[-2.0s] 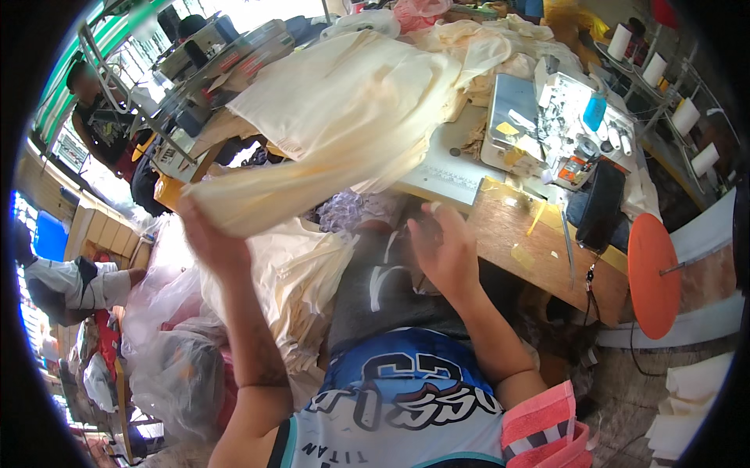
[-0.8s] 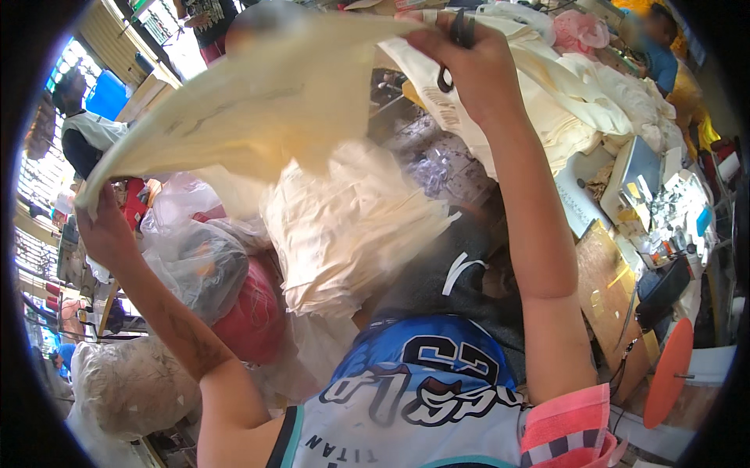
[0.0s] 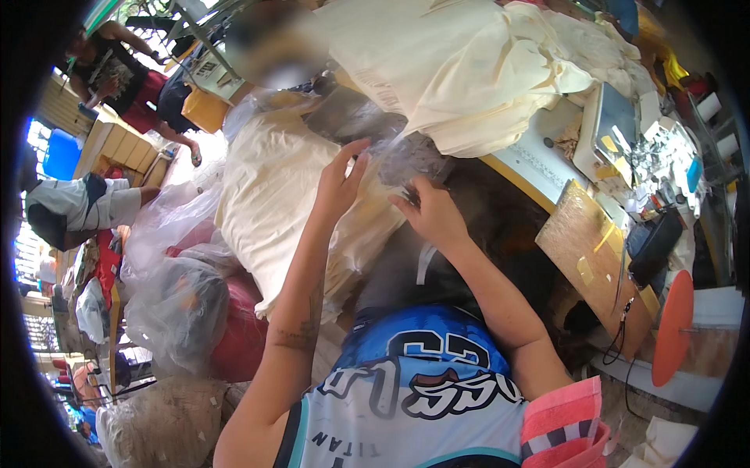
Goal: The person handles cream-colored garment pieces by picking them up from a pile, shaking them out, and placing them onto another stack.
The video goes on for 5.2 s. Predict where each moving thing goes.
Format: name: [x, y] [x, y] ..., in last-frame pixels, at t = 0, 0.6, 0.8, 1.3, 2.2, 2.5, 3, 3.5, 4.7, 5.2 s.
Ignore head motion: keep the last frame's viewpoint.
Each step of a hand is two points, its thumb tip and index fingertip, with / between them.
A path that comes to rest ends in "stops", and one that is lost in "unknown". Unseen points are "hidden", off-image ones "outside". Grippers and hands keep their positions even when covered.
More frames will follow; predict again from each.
cream garment piece: [492, 94] [492, 94] [492, 94] [492, 94] [463, 122] [486, 104] [496, 106] [495, 102] [228, 223] [203, 160]
black thread snips: [410, 194] [432, 198] [441, 200] [461, 204] hidden hidden [569, 56] [563, 48] outside [422, 110]
left hand: [365, 159]/[366, 150] [391, 171]/[392, 178] [389, 174]/[387, 178] [438, 96]/[439, 73] [399, 96]/[389, 102] [449, 88]/[431, 83] [459, 97]/[443, 93] [457, 97]/[443, 92] [122, 237]/[123, 233] [172, 300]/[171, 283]
right hand: [402, 199]/[410, 192] [401, 171]/[411, 172] [417, 179]/[425, 178] [458, 214]/[470, 208] [560, 79]/[561, 82] [563, 62]/[568, 65] [568, 58]/[573, 63] [568, 57]/[569, 55] outside [361, 118]/[367, 121]

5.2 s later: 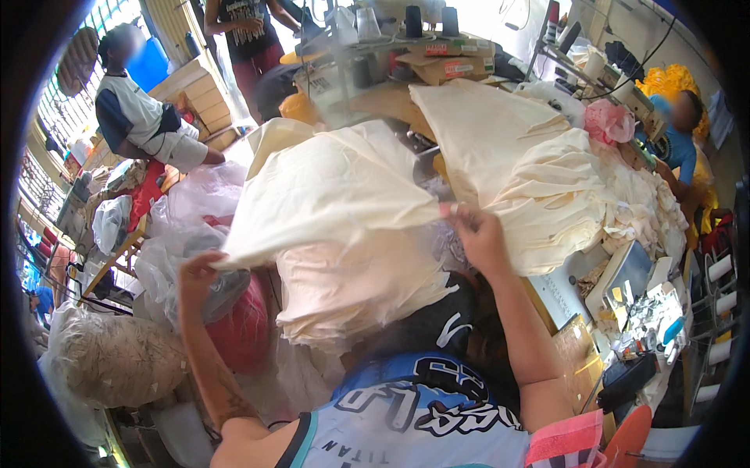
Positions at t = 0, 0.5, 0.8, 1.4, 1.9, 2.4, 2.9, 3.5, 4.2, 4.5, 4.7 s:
cream garment piece: [328, 193] [372, 245] [372, 245] [372, 245] [372, 245] [372, 245] [372, 245] [372, 245] hidden hidden hidden
cream garment piece: [545, 199] [545, 199] [545, 199] [545, 199] [557, 221] [462, 203] [402, 254] [304, 176] [349, 234] stops
black thread snips: [493, 229] [464, 273] [463, 279] [477, 280] [491, 282] [546, 275] [643, 257] [453, 184] [442, 263] [459, 269] [463, 263]
left hand: [213, 272]/[220, 258] [356, 267]/[355, 263] [442, 257]/[442, 254] [434, 262]/[431, 265] [489, 239]/[475, 217] [282, 207]/[283, 206] [147, 232]/[119, 208] [159, 217]/[162, 211] [423, 240]/[427, 230] [447, 246]/[445, 250] [446, 252]/[442, 256]
right hand: [449, 216]/[451, 219] [466, 275]/[471, 273] [464, 287]/[472, 285] [443, 267]/[451, 272] [491, 285]/[499, 287] [583, 221]/[588, 201] [600, 216]/[596, 220] [429, 181]/[429, 183] [435, 280]/[441, 271] [455, 274]/[466, 275] [459, 263]/[470, 267]

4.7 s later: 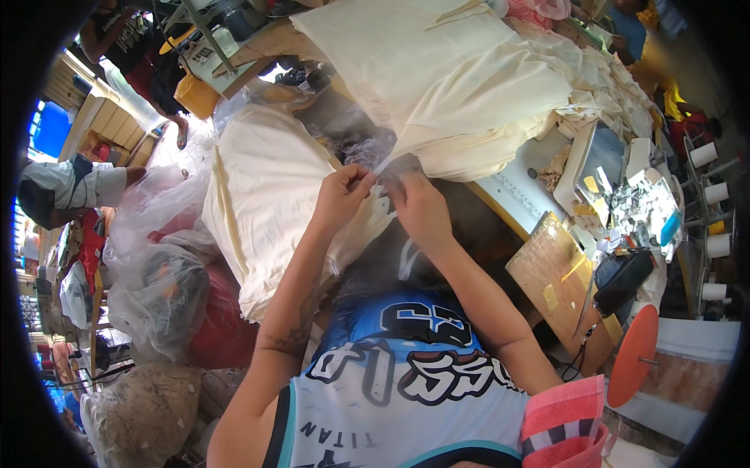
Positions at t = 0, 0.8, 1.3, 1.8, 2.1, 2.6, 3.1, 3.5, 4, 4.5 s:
cream garment piece: [480, 117] [513, 110] [436, 103] [250, 234] [236, 287] [182, 144] [273, 198] stops
cream garment piece: hidden hidden hidden hidden hidden [483, 124] [483, 124] [483, 124] [483, 124] [498, 121]
black thread snips: [394, 185] [442, 216] [479, 241] [492, 122] [439, 156] [346, 62] [384, 151] [401, 193] [420, 200] [443, 209]
left hand: [372, 177]/[370, 183] [417, 150]/[417, 130] [255, 100]/[259, 82] [75, 331]/[58, 334] [94, 288]/[82, 270] [69, 262]/[66, 252] [277, 252]/[273, 249] [378, 176]/[378, 170] [374, 181]/[373, 185] [412, 139]/[425, 116]
right hand: [390, 186]/[404, 187] [423, 222]/[436, 223] [462, 237]/[476, 229] [468, 102]/[468, 70] [401, 173]/[412, 165] [306, 61]/[314, 70] [385, 193]/[381, 187] [400, 198]/[413, 198] [386, 186]/[397, 187] [435, 214]/[449, 211]

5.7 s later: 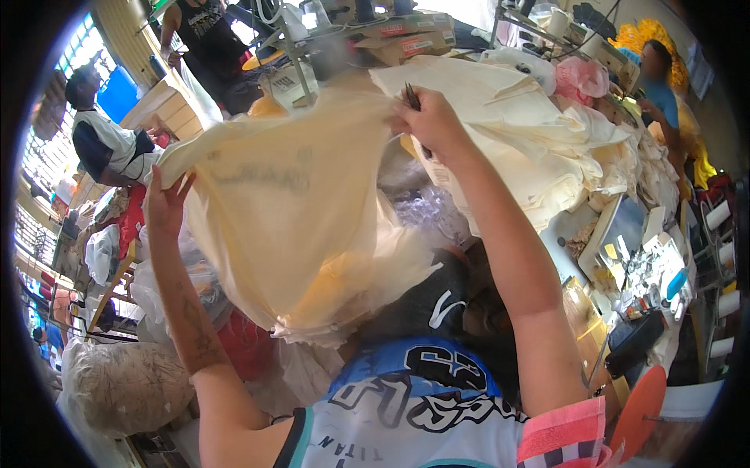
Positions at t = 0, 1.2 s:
cream garment piece: [293, 205] [333, 229]
black thread snips: [414, 105] [438, 248]
left hand: [149, 171]/[165, 159] [428, 218]/[431, 217]
right hand: [394, 105]/[397, 109] [439, 253]/[449, 254]

